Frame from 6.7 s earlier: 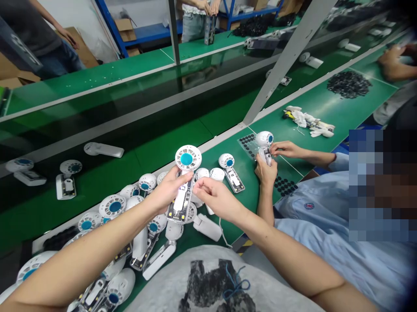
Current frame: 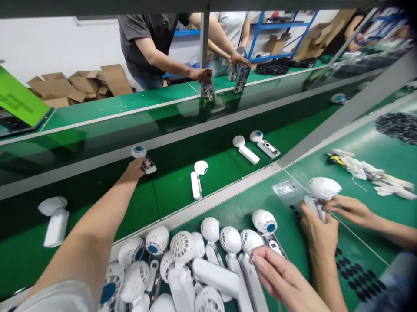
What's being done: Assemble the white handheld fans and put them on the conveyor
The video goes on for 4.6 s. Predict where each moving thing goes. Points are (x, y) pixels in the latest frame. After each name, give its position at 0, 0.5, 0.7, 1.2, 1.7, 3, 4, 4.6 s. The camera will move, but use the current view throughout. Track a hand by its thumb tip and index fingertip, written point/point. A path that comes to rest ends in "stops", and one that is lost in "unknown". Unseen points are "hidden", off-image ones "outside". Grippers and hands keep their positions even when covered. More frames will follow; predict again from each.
white charging cable: (279, 303) outside hidden hidden hidden outside hidden hidden
white handheld fan: (113, 224) outside outside hidden outside (260, 158) stops
white handheld fan: (55, 220) (55, 220) (55, 220) (55, 220) (55, 220) (120, 198) hidden outside
right hand: (253, 258)/(253, 273) outside outside outside outside (254, 301)/outside outside outside

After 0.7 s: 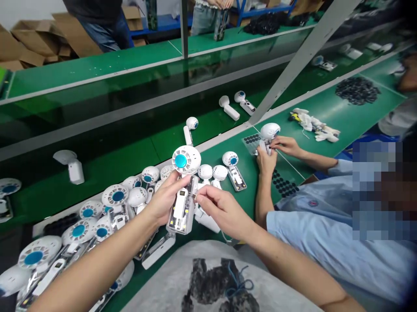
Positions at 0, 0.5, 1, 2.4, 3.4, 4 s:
white charging cable: (225, 237) (227, 250) (222, 253) (216, 200) (219, 253) (219, 253)
white handheld fan: (183, 188) (186, 204) (183, 204) (223, 102) stops
white handheld fan: (70, 166) (70, 166) (70, 166) (114, 142) (172, 194) (175, 200)
left hand: (192, 178)/(191, 169) (195, 187)/(195, 175) (193, 193)/(191, 177) (122, 135)/(125, 138) (186, 182)/(187, 171) (187, 190)/(187, 176)
right hand: (198, 197)/(198, 206) (202, 210)/(201, 218) (196, 215)/(202, 227) (206, 174)/(210, 188) (192, 204)/(191, 215) (190, 211)/(194, 223)

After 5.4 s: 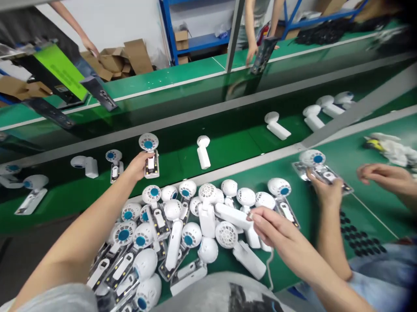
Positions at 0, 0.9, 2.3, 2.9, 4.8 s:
white charging cable: (270, 260) outside (273, 262) outside (282, 243)
white handheld fan: (150, 154) (221, 223) (330, 162) stops
white handheld fan: (115, 164) (115, 164) (151, 152) (247, 258) (220, 148)
white handheld fan: (85, 165) (85, 165) (85, 165) (85, 165) (143, 144)
left hand: (155, 154)/(157, 155) (253, 237)/(244, 216) (163, 152)/(161, 154) (247, 226)/(247, 211) (158, 141)/(157, 143)
right hand: (252, 214)/(253, 229) (250, 255)/(259, 278) (253, 217)/(260, 236) (260, 264)/(268, 291) (261, 211)/(263, 226)

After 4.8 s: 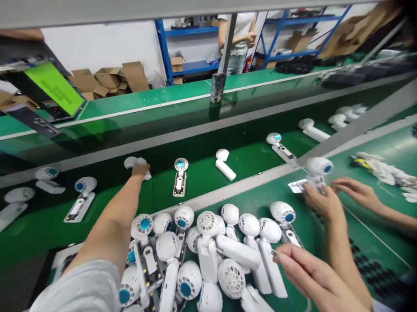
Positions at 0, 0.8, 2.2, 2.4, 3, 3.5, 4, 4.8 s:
white charging cable: (308, 303) hidden outside outside outside outside outside outside
white handheld fan: (137, 166) hidden outside outside (172, 184) (236, 168) stops
white handheld fan: (81, 198) (81, 198) (81, 198) (81, 198) (81, 198) (138, 181) (224, 307) outside
left hand: (153, 160)/(152, 161) outside (258, 299)/(247, 265) (252, 287)/(238, 247) (179, 178)/(176, 175) (148, 176)/(146, 179) (223, 238)/(219, 230) (261, 288)/(248, 255)
right hand: (276, 254)/(279, 272) outside outside (246, 305)/outside (281, 264)/(283, 280) (276, 264)/(277, 282) (260, 308)/outside outside

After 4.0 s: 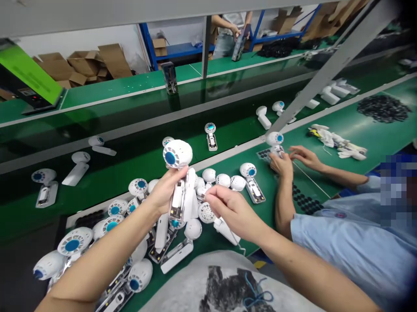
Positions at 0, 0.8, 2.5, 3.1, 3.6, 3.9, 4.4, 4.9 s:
white charging cable: (240, 246) (245, 255) (227, 206) (243, 260) (239, 258) (248, 232) (232, 207) (221, 190)
white handheld fan: (179, 178) (198, 200) (183, 145) stops
white handheld fan: (101, 146) (101, 146) (134, 133) (188, 203) (193, 206) (145, 161) (163, 157) (169, 154)
white handheld fan: (77, 167) (77, 167) (77, 167) (77, 167) (77, 167) (77, 167) (77, 167) (126, 130)
left hand: (189, 167)/(189, 168) (210, 189)/(208, 181) (139, 135)/(142, 134) (202, 190)/(205, 189) (209, 201)/(206, 190) (157, 158)/(154, 156) (156, 149)/(150, 148) (150, 141)/(149, 143)
right hand: (208, 195)/(209, 206) (209, 208)/(215, 219) (216, 186)/(216, 193) (206, 210)/(209, 221) (204, 216)/(209, 227) (227, 195)/(231, 206) unknown

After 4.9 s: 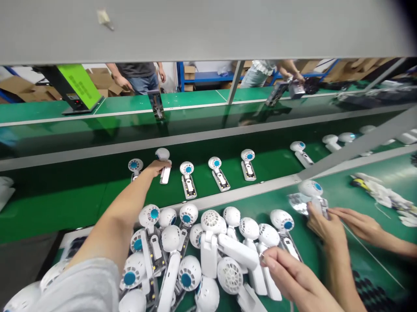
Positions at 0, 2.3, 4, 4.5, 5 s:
white charging cable: (264, 259) (259, 265) hidden outside hidden
white handheld fan: (164, 165) (162, 183) stops
white handheld fan: (135, 169) (135, 169) outside (103, 195) (140, 189)
left hand: (170, 161)/(169, 163) (152, 167)/(141, 164) outside (99, 196)/(102, 196) unknown
right hand: (267, 263)/(266, 275) (259, 264)/(259, 278) outside outside unknown

